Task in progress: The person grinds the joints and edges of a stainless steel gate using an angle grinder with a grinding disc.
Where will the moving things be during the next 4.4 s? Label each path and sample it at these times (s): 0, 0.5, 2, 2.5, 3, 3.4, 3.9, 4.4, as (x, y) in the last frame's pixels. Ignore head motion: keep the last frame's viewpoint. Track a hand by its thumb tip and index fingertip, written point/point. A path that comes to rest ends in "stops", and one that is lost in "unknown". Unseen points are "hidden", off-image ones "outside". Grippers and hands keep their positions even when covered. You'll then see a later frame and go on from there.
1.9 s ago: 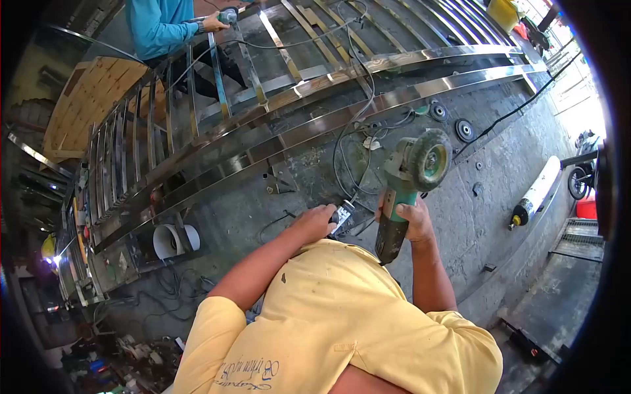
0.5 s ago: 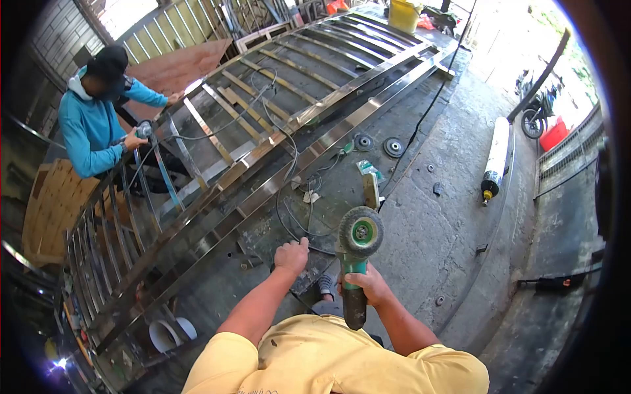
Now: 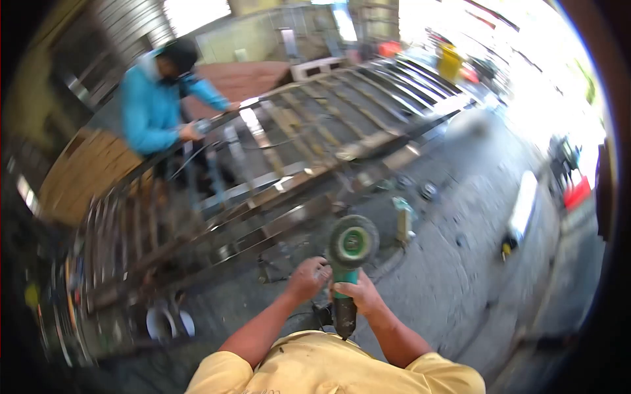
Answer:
green angle grinder: (345, 281) (188, 323) (85, 315) (76, 310) (68, 313) (75, 325) (81, 324) (93, 331)
grey polishing disc with green center: (354, 241) (158, 287) (80, 318) (70, 294) (58, 294) (67, 307) (74, 309) (88, 325)
left hand: (331, 272)/(325, 258) (215, 364)/(212, 334) (94, 319)/(96, 315) (80, 320)/(84, 316) (60, 305)/(64, 298) (67, 318)/(71, 312) (76, 321)/(77, 316) (70, 326)/(71, 327)
right hand: (337, 287)/(334, 275) (183, 316)/(181, 310) (76, 318)/(78, 304) (74, 313)/(79, 309) (63, 309)/(69, 314) (75, 327)/(82, 329) (82, 332)/(87, 325) (94, 336)/(96, 328)

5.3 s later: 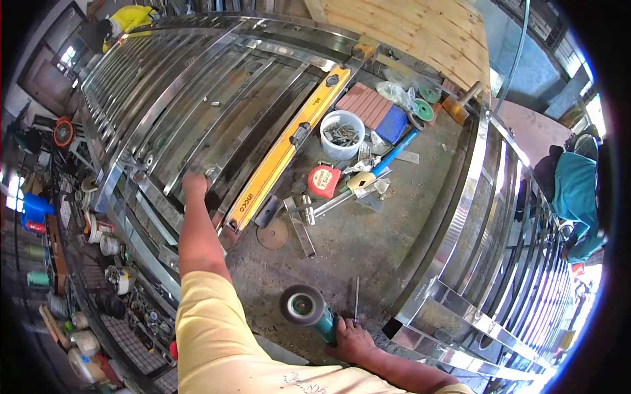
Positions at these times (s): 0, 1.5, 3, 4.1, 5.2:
green angle grinder: (324, 324) (322, 322) (332, 327) (306, 319) outside
grey polishing disc with green center: (301, 305) (297, 303) (305, 308) (292, 313) outside
reddish-brown flap disc: (210, 174) (346, 240) (347, 243) outside (324, 357)
left hand: (203, 173)/(201, 171) (347, 111)/(351, 113) (361, 239)/(353, 219) outside (370, 387)/(374, 379)
right hand: (326, 348)/(341, 319) (327, 348)/(339, 318) (339, 365)/(347, 333) (294, 328)/(300, 294) outside

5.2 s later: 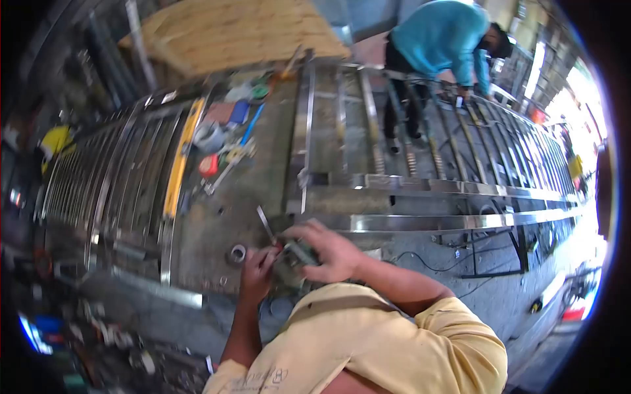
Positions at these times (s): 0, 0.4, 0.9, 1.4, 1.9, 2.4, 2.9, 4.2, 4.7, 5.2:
green angle grinder: (293, 262) (305, 264) (312, 262) (312, 254) (310, 281) (310, 280) (317, 288) (290, 263) (286, 269) (288, 270)
grey polishing disc with green center: (304, 253) (342, 231) (346, 233) (339, 230) (301, 239) hidden hidden (268, 238) (260, 247) (260, 249)
short thin metal pin: hidden (287, 262) (303, 264) (302, 259) hidden hidden hidden hidden hidden hidden
left hand: (272, 256)/(274, 249) (285, 266)/(284, 257) (292, 272)/(295, 266) (293, 265)/(293, 258) (311, 276)/(278, 242) (298, 264)/(280, 245) (296, 254)/(281, 236) (270, 254)/(258, 247) (262, 264)/(253, 253) (265, 265)/(261, 259)
right hand: (303, 270)/(290, 231) (341, 228)/(328, 205) (347, 231)/(334, 211) (335, 230)/(332, 212) (306, 253)/(309, 215) (285, 235)/(291, 211) (286, 251)/(287, 224) (277, 243)/(284, 227) (266, 251)/(271, 229) (263, 253)/(266, 234)

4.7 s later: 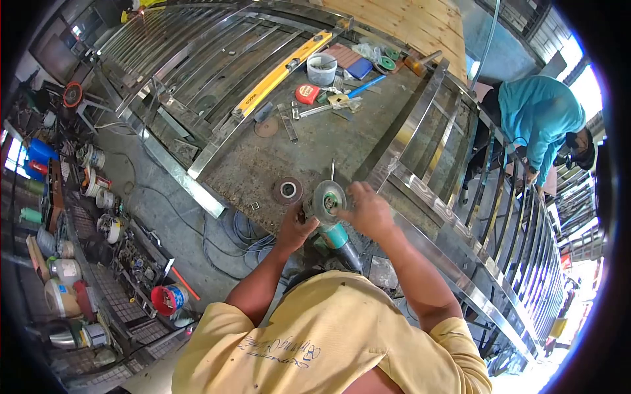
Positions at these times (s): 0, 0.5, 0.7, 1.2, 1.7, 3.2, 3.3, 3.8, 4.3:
green angle grinder: (335, 236) (334, 237) (333, 235) (331, 233) (327, 233) (328, 234) (328, 234) (330, 242) (315, 228)
grey polishing disc with green center: (329, 202) (324, 203) (320, 200) (317, 196) (319, 197) (282, 135) stops
reddish-brown flap disc: (288, 190) (288, 190) (288, 190) (288, 190) (288, 190) (316, 201) (316, 201) (308, 200) (313, 200)
left hand: (319, 217)/(313, 201) (316, 220)/(313, 211) (314, 217)/(314, 209) (311, 216)/(311, 209) (310, 215)/(312, 210) (310, 216)/(310, 213) (310, 215)/(311, 213) (306, 216)/(304, 214) (297, 215)/(297, 209)
right hand: (336, 210)/(353, 193) (327, 209)/(340, 193) (329, 202)/(340, 185) (318, 198)/(324, 185) (323, 178)/(327, 179) (321, 196)/(334, 196) (326, 191)/(336, 188) (313, 212)/(309, 199) (313, 203)/(314, 194)

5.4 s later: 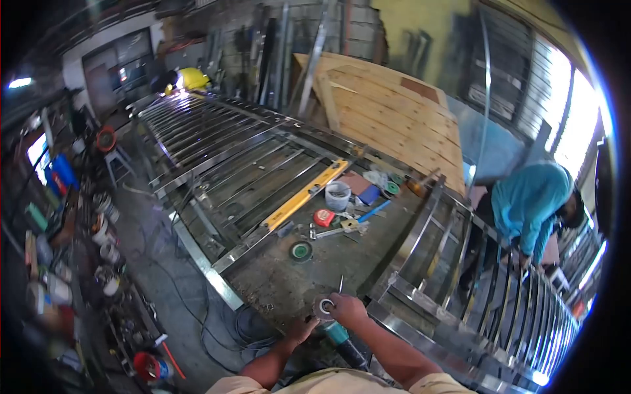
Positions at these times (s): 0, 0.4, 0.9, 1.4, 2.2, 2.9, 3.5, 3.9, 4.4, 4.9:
green angle grinder: (335, 333) (335, 333) (335, 333) (334, 332) (336, 331) (336, 333) (363, 344) (378, 356) (406, 373) (455, 371)
reddish-brown flap disc: (324, 306) (323, 306) (324, 307) (323, 308) (323, 307) (325, 308) (371, 314) (403, 330) (433, 366) (481, 339)
left hand: (318, 317)/(316, 318) (319, 318)/(318, 320) (319, 317)/(319, 320) (319, 316)/(318, 318) (319, 317)/(316, 321) (323, 317)/(323, 317) (359, 324)/(353, 312) (389, 339)/(374, 322) (413, 370)/(418, 352) (453, 335)/(454, 331)
right hand: (326, 307)/(330, 303) (324, 309)/(332, 307) (321, 317)/(333, 312) (319, 312)/(326, 298) (322, 307)/(314, 295) (314, 309)/(333, 293) (355, 324)/(372, 296) (405, 314)/(392, 335) (438, 348)/(416, 366) (474, 356)/(444, 365)

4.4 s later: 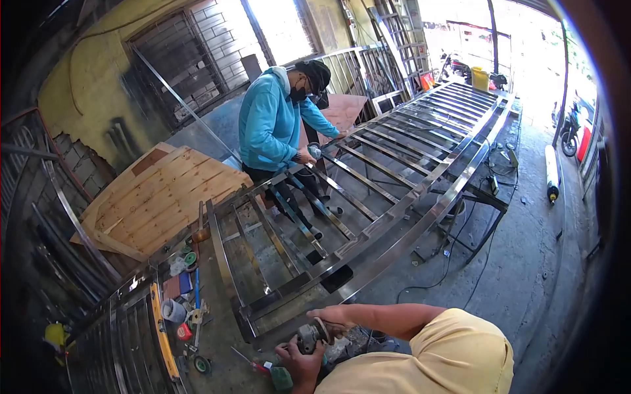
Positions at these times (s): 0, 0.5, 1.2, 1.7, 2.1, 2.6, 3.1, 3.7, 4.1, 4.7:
green angle grinder: (317, 353) (327, 321) (332, 261) (341, 280) (335, 289) (330, 294) (276, 323) (250, 314) stops
reddish-brown flap disc: (320, 330) (297, 294) (304, 227) (307, 256) (293, 268) (293, 287) (255, 328) (242, 323) stops
left hand: (319, 345)/(297, 338) (275, 319)/(276, 313) (313, 337)/(301, 330) (371, 301)/(357, 293) (368, 307)/(363, 299) (344, 306)/(340, 301) (277, 326)/(293, 322) (243, 311)/(262, 314) stops
right hand: (307, 316)/(319, 338) (320, 300)/(310, 332) (339, 240)/(323, 251) (336, 267)/(325, 271) (328, 274)/(330, 261) (316, 296)/(313, 270) (266, 333)/(268, 309) (245, 323)/(252, 303) (235, 321)/(249, 303) (239, 321)/(250, 302)

